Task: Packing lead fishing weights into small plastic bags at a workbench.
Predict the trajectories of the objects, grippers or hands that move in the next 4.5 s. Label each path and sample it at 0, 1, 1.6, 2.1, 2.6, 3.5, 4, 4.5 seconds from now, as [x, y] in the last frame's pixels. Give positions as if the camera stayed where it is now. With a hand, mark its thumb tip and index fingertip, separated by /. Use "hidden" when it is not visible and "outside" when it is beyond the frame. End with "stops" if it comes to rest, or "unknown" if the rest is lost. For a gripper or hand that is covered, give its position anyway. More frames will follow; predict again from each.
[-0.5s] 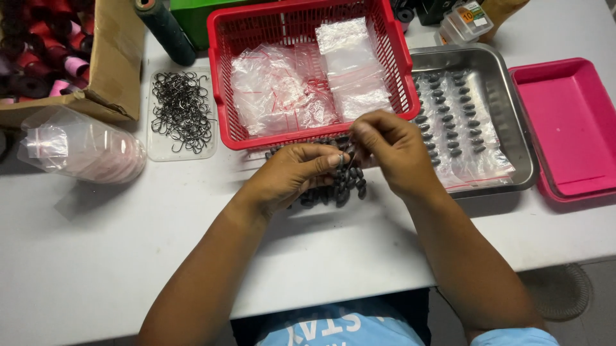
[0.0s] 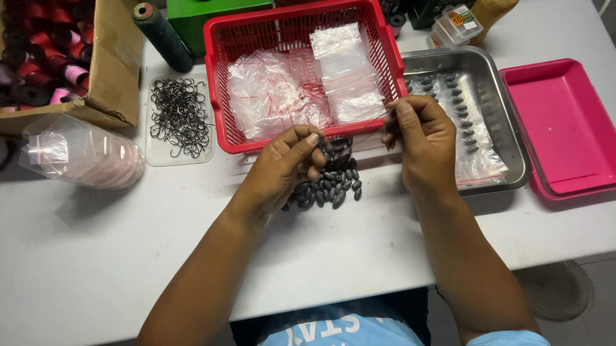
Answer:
small oval lead weight: [321, 141] [342, 155] [343, 157] [344, 158] [344, 166] [338, 158] stops
thin metal wire: [380, 114] [360, 134] [361, 135] [360, 136] [351, 146] [347, 144] [343, 149] [396, 104]
left hand: [315, 138]/[322, 133] [343, 160]/[341, 148] [344, 162]/[345, 148] [345, 163]/[345, 149] [342, 168]/[347, 160] [334, 158]/[342, 152] [336, 158]/[346, 153] [331, 157]/[340, 151]
right hand: [401, 103]/[393, 106] [380, 118]/[370, 119] [382, 115]/[370, 117] [377, 117]/[368, 120] [363, 119]/[354, 123] [355, 119]/[347, 124] [346, 127]/[340, 134] [426, 90]/[414, 90]

